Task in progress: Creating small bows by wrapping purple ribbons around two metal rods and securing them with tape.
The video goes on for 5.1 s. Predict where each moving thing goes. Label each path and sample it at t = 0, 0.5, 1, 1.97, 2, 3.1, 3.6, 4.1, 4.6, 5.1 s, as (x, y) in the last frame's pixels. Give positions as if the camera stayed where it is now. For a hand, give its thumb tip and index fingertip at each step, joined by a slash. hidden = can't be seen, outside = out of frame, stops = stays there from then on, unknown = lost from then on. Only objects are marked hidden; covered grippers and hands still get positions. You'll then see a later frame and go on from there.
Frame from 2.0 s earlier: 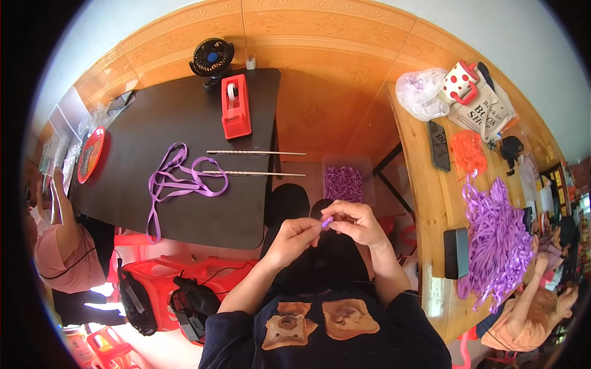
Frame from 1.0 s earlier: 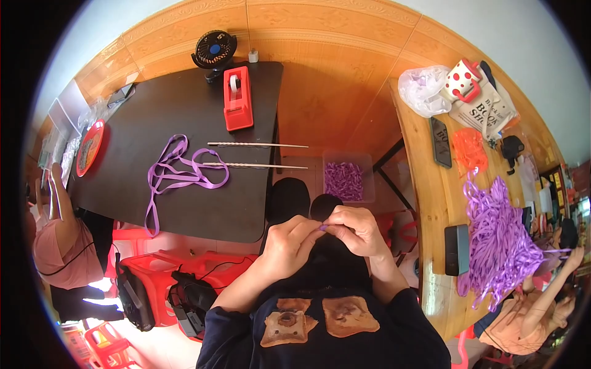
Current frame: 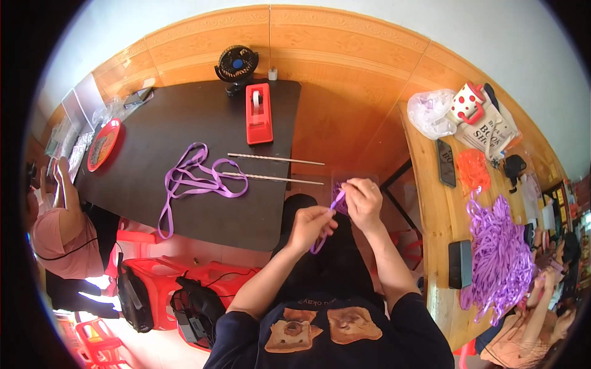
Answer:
purple ribbon: (331, 208) (311, 170) (309, 200) (299, 222) (299, 222) (299, 219) (307, 216) (367, 228) (345, 234) (342, 237)
left hand: (330, 212)/(335, 216) (310, 181)/(314, 175) (311, 225)/(318, 222) (292, 261)/(300, 254) (292, 262)/(299, 254) (297, 270)/(293, 261) (310, 235)/(311, 235) (352, 193)/(354, 197) (338, 230)/(340, 234) (336, 241)/(336, 236)
right hand: (347, 192)/(346, 187) (314, 155)/(312, 151) (296, 196)/(295, 196) (295, 279)/(292, 279) (295, 278)/(292, 279) (296, 274)/(297, 273) (310, 268)/(312, 270) (371, 251)/(374, 252) (344, 240)/(343, 224) (347, 238)/(346, 242)

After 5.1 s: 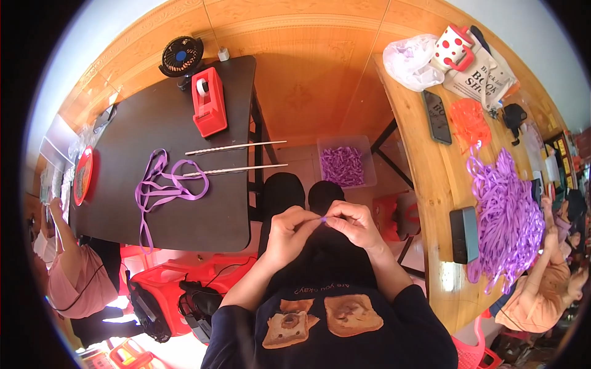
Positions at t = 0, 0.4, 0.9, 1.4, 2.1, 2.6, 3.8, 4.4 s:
purple ribbon: (323, 220) (319, 221) (323, 218) (303, 166) (277, 156) (280, 190) (281, 199) (281, 199)
left hand: (317, 224)/(317, 219) (317, 227)/(315, 226) (309, 227)/(314, 223) (301, 181)/(305, 178) (277, 172)/(281, 166) (285, 240)/(291, 237) (277, 249)/(270, 237) (276, 259)/(280, 258)
right hand: (329, 220)/(328, 224) (323, 222)/(326, 224) (333, 213)/(332, 205) (311, 139)/(306, 134) (271, 151)/(268, 144) (285, 229)/(283, 227) (286, 238)/(287, 238) (289, 236)/(291, 236)

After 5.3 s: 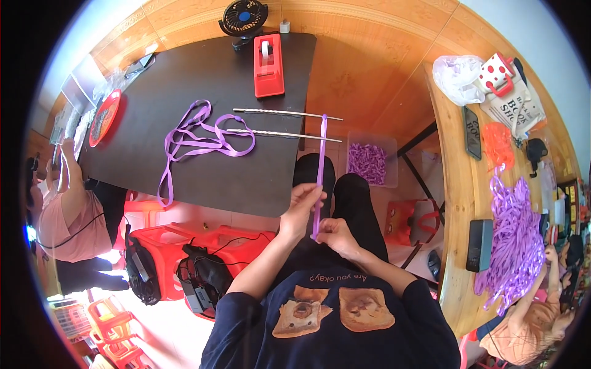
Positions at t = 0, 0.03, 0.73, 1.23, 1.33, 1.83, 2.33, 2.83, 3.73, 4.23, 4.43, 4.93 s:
purple ribbon: (320, 177) (320, 177) (327, 215) (357, 229) (345, 233) (324, 231) (343, 201) (337, 225) (343, 214) (339, 190) (343, 152) (323, 130)
left hand: (318, 193)/(321, 192) (317, 189)/(321, 189) (317, 197)/(321, 200) (288, 237)/(294, 234) (274, 243)/(279, 236) (228, 241)/(233, 238) (324, 228)/(328, 220) (330, 227)/(333, 223) (328, 218)/(331, 211) (339, 199)/(342, 201) (340, 163)/(344, 161) (322, 145)/(326, 138)
right hand: (315, 237)/(315, 236) (315, 237)/(316, 235) (338, 243)/(338, 241) (388, 210)/(392, 205) (387, 206)/(393, 201) (398, 202)/(401, 200) (374, 199)/(372, 192) (344, 228)/(342, 223) (355, 217)/(354, 206) (357, 169)/(355, 165) (359, 129)/(353, 124) (323, 114)/(319, 109)

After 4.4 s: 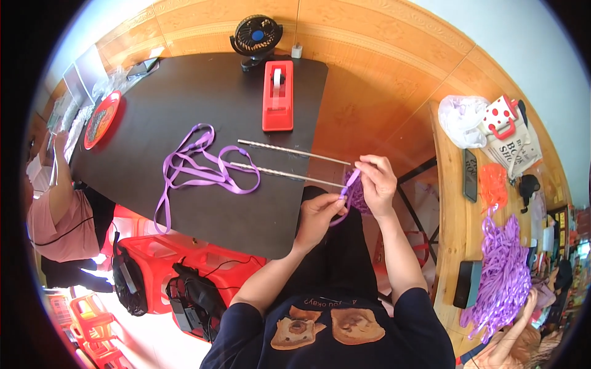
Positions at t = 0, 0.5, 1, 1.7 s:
purple ribbon: (345, 193) (327, 167) (319, 209) (313, 213)
left hand: (341, 203)/(345, 200) (325, 183)/(329, 176) (318, 246)/(326, 244) (304, 252)/(315, 252)
right hand: (363, 170)/(358, 166) (328, 150)/(324, 145) (314, 227)/(311, 222) (307, 268)/(302, 268)

